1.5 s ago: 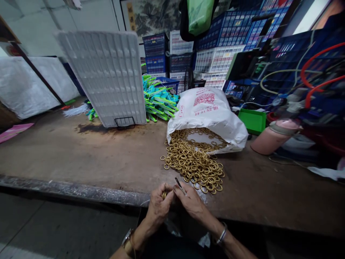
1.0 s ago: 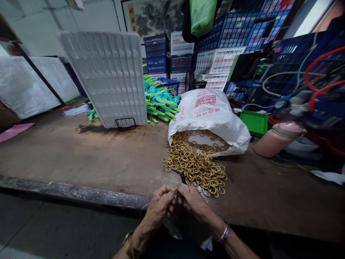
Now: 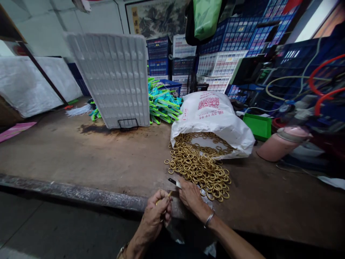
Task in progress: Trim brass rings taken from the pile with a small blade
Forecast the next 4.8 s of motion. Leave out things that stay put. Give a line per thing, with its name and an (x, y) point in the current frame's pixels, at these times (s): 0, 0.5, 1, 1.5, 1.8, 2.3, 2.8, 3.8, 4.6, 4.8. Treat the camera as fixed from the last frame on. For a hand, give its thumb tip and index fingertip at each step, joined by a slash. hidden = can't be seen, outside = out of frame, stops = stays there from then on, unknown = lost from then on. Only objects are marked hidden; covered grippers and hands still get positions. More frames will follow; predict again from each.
small blade with white-wrapped handle: (175, 183) (168, 176) (175, 185) (174, 190) (177, 185) (176, 186) (177, 191) (162, 162) (160, 167) (176, 178)
bunch of brass rings: (160, 206) (153, 205) (153, 204) (158, 195) (156, 196) hidden hidden (151, 204) (148, 202) (151, 206)
brass ring: (171, 170) (170, 177) (169, 184) (168, 191) (168, 191) (168, 191) (168, 191) hidden hidden hidden
brass ring: (167, 161) (167, 161) (167, 161) (167, 161) (167, 161) (167, 161) (167, 161) hidden hidden (169, 186)
left hand: (167, 197)/(167, 201) (156, 192)/(159, 190) (156, 189)/(156, 192) (166, 187)/(168, 192) (166, 188)/(167, 195) (167, 191)/(167, 198) (166, 190)/(166, 196) (154, 188)/(156, 192) (151, 190)/(150, 191) (159, 192)/(158, 194)
right hand: (182, 188)/(178, 186) (176, 181)/(172, 176) (178, 187)/(176, 185) (177, 192)/(174, 190) (171, 185)/(172, 192) (170, 187)/(172, 193) (177, 194)/(174, 197) (168, 166)/(167, 164) (167, 172)/(164, 170) (172, 182)/(170, 183)

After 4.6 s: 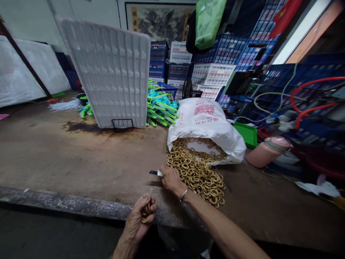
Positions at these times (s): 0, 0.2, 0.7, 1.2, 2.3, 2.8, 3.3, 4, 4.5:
small blade with white-wrapped handle: (157, 173) (174, 185) (184, 197) hidden (204, 199) (218, 206) (212, 198) (206, 202) (202, 211)
bunch of brass rings: (146, 212) (150, 217) (163, 220) (167, 221) outside hidden hidden hidden hidden
brass ring: hidden (167, 195) (180, 216) (188, 221) (196, 253) hidden hidden hidden hidden
brass ring: hidden hidden hidden hidden hidden hidden hidden (199, 204) (192, 208)
left hand: (150, 198)/(149, 199) (158, 201)/(156, 203) (177, 213)/(179, 215) (180, 215)/(179, 223) (189, 247)/(186, 253) unknown
right hand: (164, 178)/(161, 175) (170, 189)/(168, 190) (176, 204)/(176, 210) unknown

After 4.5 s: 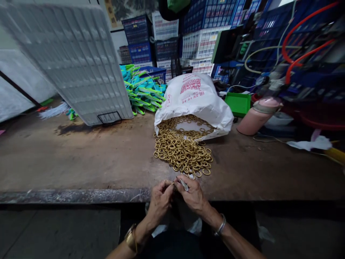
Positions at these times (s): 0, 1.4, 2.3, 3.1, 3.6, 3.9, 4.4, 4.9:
small blade with white-wrapped handle: (183, 184) (176, 192) (210, 171) (179, 180) (180, 186) (174, 191) (187, 168) (182, 168)
brass ring: (174, 183) (169, 189) (172, 205) hidden hidden hidden (161, 210) (160, 208)
brass ring: hidden hidden hidden (169, 187) (171, 186) (167, 190) (166, 196) (163, 203)
left hand: (175, 184)/(176, 191) (170, 187)/(170, 193) (173, 192)/(176, 196) (170, 189)/(170, 195) (168, 186)/(168, 194) (168, 188)/(167, 195) (167, 191)/(171, 196) (164, 189)/(167, 195)
right hand: (176, 182)/(175, 184) (185, 200)/(176, 194) (210, 173)/(209, 172) (171, 184)/(172, 188) (178, 188)/(176, 192) (182, 198)/(174, 193) (189, 170)/(189, 170) (186, 170)/(185, 168)

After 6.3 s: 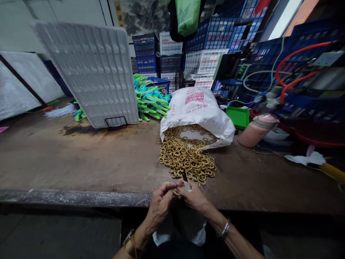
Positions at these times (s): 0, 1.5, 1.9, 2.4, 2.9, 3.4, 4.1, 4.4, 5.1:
small blade with white-wrapped handle: (186, 181) (177, 193) (177, 185) (173, 176) (187, 179) (181, 180) (179, 188) (173, 190) (169, 177)
brass ring: hidden hidden hidden (160, 211) hidden hidden hidden hidden (155, 206)
brass ring: (176, 191) (171, 192) (172, 198) (165, 198) hidden hidden hidden hidden (157, 200)
brass ring: hidden hidden hidden hidden (176, 183) (173, 188) (172, 186) (168, 189) (160, 192)
left hand: (175, 190)/(177, 187) (173, 190)/(171, 198) (169, 197)/(170, 204) (165, 193)/(168, 191) (169, 182)/(169, 183) (172, 185)/(172, 191) (170, 186)/(169, 193) (170, 188)/(168, 195) (159, 187)/(162, 188)
right hand: (177, 187)/(179, 187) (184, 203)/(178, 199) (183, 190)/(179, 188) (182, 179)/(178, 177) (179, 180)/(180, 186) (174, 183)/(177, 189) (177, 188)/(175, 192) (181, 199)/(174, 194) (177, 179)/(173, 176)

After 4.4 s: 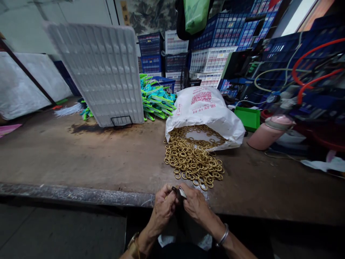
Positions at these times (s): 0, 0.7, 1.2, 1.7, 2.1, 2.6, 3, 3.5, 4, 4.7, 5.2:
small blade with white-wrapped handle: (180, 192) (174, 178) (192, 176) (194, 183) (191, 185) (186, 187) (188, 184) (181, 191) (176, 179) (182, 177) (185, 177)
brass ring: (174, 191) (166, 193) hidden hidden hidden hidden hidden hidden hidden hidden hidden
brass ring: hidden hidden (179, 185) (182, 193) (180, 194) (177, 192) (179, 192) (176, 190) (173, 190) (163, 196) hidden
brass ring: (177, 176) (177, 176) (177, 176) (177, 176) (177, 176) (177, 176) (177, 176) (177, 176) (177, 176) (174, 180) (172, 183)
left hand: (177, 190)/(174, 197) (165, 188)/(168, 189) (173, 188)/(173, 186) (179, 200)/(182, 197) (176, 199)/(181, 200) (178, 192)/(177, 198) (178, 190)/(179, 199) (178, 186)/(177, 193) (171, 191)/(173, 199) (164, 184)/(164, 186) (171, 182)/(171, 187)
right hand: (188, 201)/(180, 196) (183, 180)/(178, 177) (181, 181)/(184, 186) (186, 192)/(187, 195) (182, 190)/(184, 193) (179, 188)/(181, 196) (180, 186)/(180, 194) (189, 201)/(181, 195) (185, 186)/(180, 180) (177, 178)/(178, 182) (175, 179)/(177, 184)

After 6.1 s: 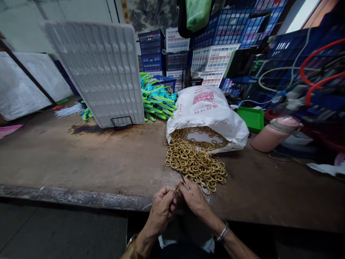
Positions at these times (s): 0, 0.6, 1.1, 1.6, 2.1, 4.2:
small blade with white-wrapped handle: (184, 182) (182, 185) (177, 166) (192, 168) (192, 178) (223, 177)
brass ring: (176, 189) (175, 195) (166, 192) hidden hidden hidden
brass ring: hidden hidden hidden (183, 172) (179, 189) hidden
left hand: (174, 189)/(174, 197) (174, 193)/(172, 202) (167, 188)/(170, 188) (171, 181)/(169, 181) (178, 186)/(177, 192) (174, 178)/(179, 180)
right hand: (180, 185)/(180, 191) (190, 192)/(184, 188) (186, 167)/(183, 167) (184, 169)/(186, 175) (181, 183)/(184, 189) (222, 176)/(220, 172)

